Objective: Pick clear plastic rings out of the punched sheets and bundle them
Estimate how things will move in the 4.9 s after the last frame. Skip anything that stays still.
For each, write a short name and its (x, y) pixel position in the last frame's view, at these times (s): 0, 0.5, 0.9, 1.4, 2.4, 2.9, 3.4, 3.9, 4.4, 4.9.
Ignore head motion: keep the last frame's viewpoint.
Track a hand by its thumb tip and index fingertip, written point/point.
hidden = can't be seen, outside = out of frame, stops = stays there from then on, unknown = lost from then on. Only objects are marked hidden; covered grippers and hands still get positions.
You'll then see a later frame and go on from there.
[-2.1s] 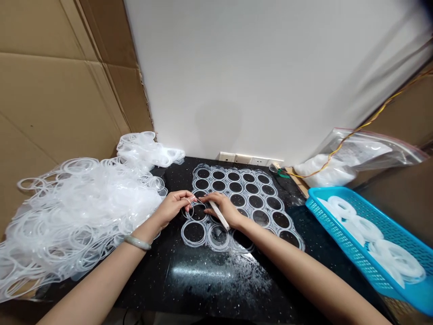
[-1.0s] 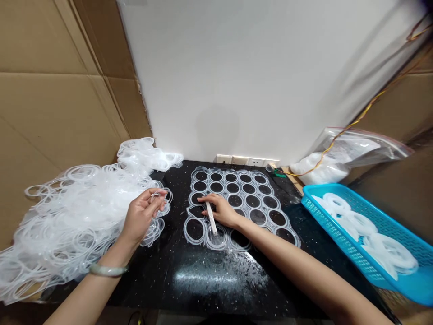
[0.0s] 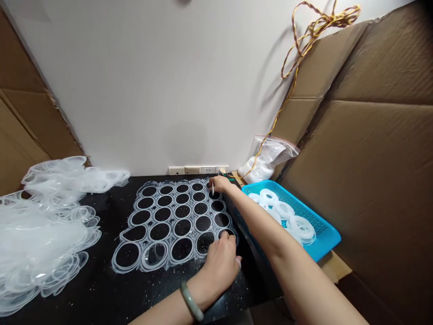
clear punched plastic ring sheet: (181, 218) (166, 213) (156, 193) (181, 184) (179, 215) (177, 212) (179, 223) (179, 221) stops
slim metal tweezers: (213, 188) (217, 195) (208, 170) (207, 118) (215, 233) (221, 251) (224, 262) (221, 263) (226, 242) (156, 257)
bunch of clear plastic rings: (128, 236) (126, 196) (125, 164) (64, 102) (112, 275) (95, 267) (100, 299) (108, 279) (95, 321) (88, 311)
left hand: (237, 258)/(236, 244) (206, 219)/(207, 224) (144, 157)/(145, 160) (95, 90)/(98, 95) (131, 264)/(131, 271) (110, 260)/(115, 268) (111, 292)/(124, 288) (116, 267)/(133, 259) (110, 299)/(128, 278) (92, 301)/(107, 287)
right hand: (211, 191)/(210, 187) (219, 196)/(212, 194) (210, 176)/(209, 172) (210, 126)/(217, 114) (217, 230)/(217, 227) (221, 243)/(224, 241) (233, 252)/(230, 252) (232, 247)/(221, 246) (216, 244)/(213, 242) (137, 268)/(137, 274)

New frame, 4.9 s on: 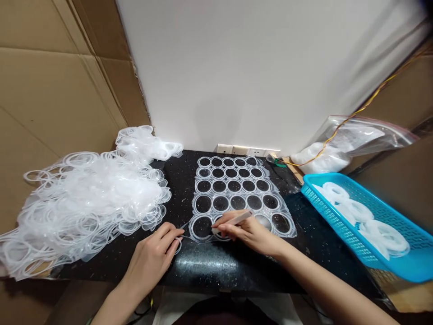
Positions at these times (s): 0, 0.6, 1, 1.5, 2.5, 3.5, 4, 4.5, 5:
slim metal tweezers: (233, 221) (219, 222) (219, 224) (220, 232) (243, 201) (241, 223) (239, 250) (277, 173) (267, 209)
bunch of clear plastic rings: (177, 246) (189, 272) (190, 274) (189, 273) (202, 268) (207, 278) (206, 277) (204, 274) (225, 226)
left hand: (178, 239)/(185, 233) (191, 264)/(205, 252) (191, 264)/(204, 252) (191, 262)/(204, 250) (204, 257)/(217, 249) (213, 258)/(227, 249) (213, 258)/(225, 251) (219, 258)/(229, 253) (231, 218)/(239, 213)
right hand: (222, 226)/(215, 230) (204, 231)/(205, 237) (205, 233)/(203, 236) (205, 238)/(200, 240) (226, 207)/(226, 211) (225, 228)/(222, 233) (228, 232)/(219, 226) (256, 174)/(252, 175) (249, 219)/(241, 220)

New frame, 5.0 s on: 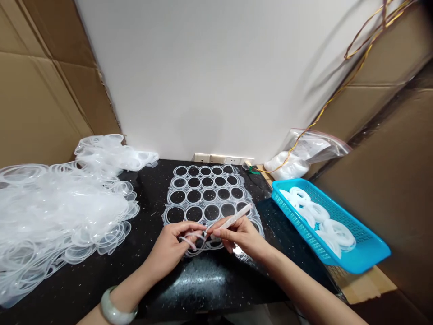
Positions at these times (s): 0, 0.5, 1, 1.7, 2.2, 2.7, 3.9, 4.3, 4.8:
slim metal tweezers: (233, 219) (246, 230) (235, 233) (235, 236) (234, 256) (263, 185) (263, 226) (260, 229) (262, 251)
bunch of clear plastic rings: (192, 242) (192, 276) (194, 277) (195, 279) (194, 278) (192, 279) (223, 279) stops
left hand: (199, 232)/(208, 226) (209, 271)/(216, 259) (210, 269)/(217, 262) (209, 271)/(218, 263) (209, 269)/(217, 262) (205, 271)/(218, 266) (234, 265)/(242, 260) stops
right hand: (214, 233)/(209, 234) (229, 238)/(225, 239) (222, 241)/(218, 243) (221, 241)/(217, 245) (221, 242)/(212, 239) (249, 180)/(243, 179) (247, 233)/(241, 233) (245, 237)/(240, 238) (244, 246)/(236, 245)

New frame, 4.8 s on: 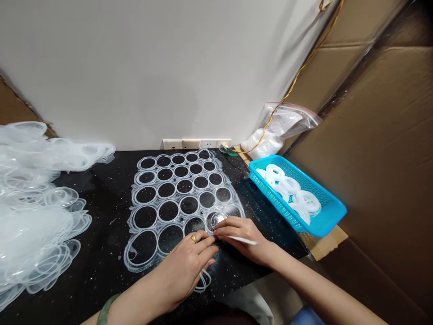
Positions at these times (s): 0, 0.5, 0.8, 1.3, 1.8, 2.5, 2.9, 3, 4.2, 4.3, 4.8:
slim metal tweezers: (240, 239) (233, 220) (239, 201) (262, 169) (253, 206) (254, 210) (254, 217) (257, 213) (267, 186) (278, 185) (254, 195)
bunch of clear plastic rings: (203, 281) (201, 281) (200, 281) (200, 281) (213, 269) (214, 267) (214, 267) (214, 266) (214, 267) (214, 267) (216, 225)
left hand: (214, 259)/(223, 252) (214, 261)/(222, 255) (213, 260)/(223, 256) (213, 261)/(223, 257) (225, 248)/(236, 242) (225, 245)/(237, 237) (225, 246)/(237, 237) (225, 245)/(237, 237) (223, 247)/(235, 238) (223, 247)/(235, 238) (225, 222)/(225, 192)
right hand: (222, 237)/(214, 238) (219, 217)/(213, 218) (221, 205)/(218, 207) (250, 159)/(243, 156) (235, 213)/(232, 214) (237, 216)/(233, 221) (237, 218)/(233, 221) (238, 218)/(235, 222) (258, 178)/(249, 172) (265, 172)/(257, 167) (235, 205)/(230, 207)

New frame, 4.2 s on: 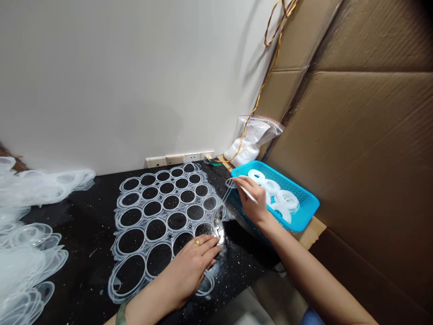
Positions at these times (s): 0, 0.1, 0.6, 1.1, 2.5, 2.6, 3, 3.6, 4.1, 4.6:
slim metal tweezers: (247, 192) (256, 190) (234, 203) (232, 216) (222, 204) (221, 207) (219, 199) (251, 162) (208, 202) (209, 202)
bunch of clear plastic rings: (206, 283) (206, 284) (203, 238) (195, 238) (202, 244) (202, 244) (201, 247) (197, 263) (187, 267) (186, 267)
left hand: (214, 260)/(225, 248) (213, 260)/(225, 249) (211, 234)/(208, 204) (196, 217)/(202, 218) (210, 230)/(217, 222) (210, 230)/(216, 223) (210, 233)/(217, 226) (207, 247)/(217, 234) (194, 246)/(203, 235) (194, 247)/(203, 236)
right hand: (239, 186)/(230, 182) (243, 180)/(236, 176) (217, 215)/(214, 218) (216, 235)/(209, 236) (211, 208)/(210, 212) (211, 209)/(208, 213) (218, 197)/(210, 195) (232, 160)/(229, 163) (193, 217)/(194, 217) (194, 216)/(195, 217)

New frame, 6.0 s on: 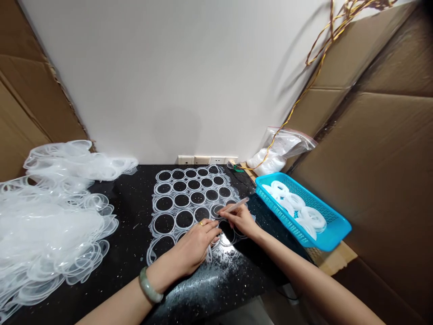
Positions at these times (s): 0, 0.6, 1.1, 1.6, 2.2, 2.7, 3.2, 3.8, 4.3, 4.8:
slim metal tweezers: (235, 206) (223, 205) (220, 210) (214, 219) (233, 168) (233, 199) (240, 199) (227, 202) (224, 208) (228, 205)
bunch of clear plastic rings: (208, 255) (195, 263) (196, 265) (197, 262) (199, 249) (201, 238) (200, 238) (200, 243) stops
left hand: (218, 237)/(226, 232) (204, 241)/(209, 240) (204, 243)/(210, 239) (206, 241)/(210, 244) unknown
right hand: (220, 211)/(219, 213) (210, 213)/(209, 215) (207, 218)/(204, 220) (204, 216)/(198, 217) (217, 172)/(217, 176) (218, 214)/(213, 215) (224, 210)/(224, 211) (215, 208)/(213, 212) (215, 212)/(212, 215) (222, 204)/(220, 208)

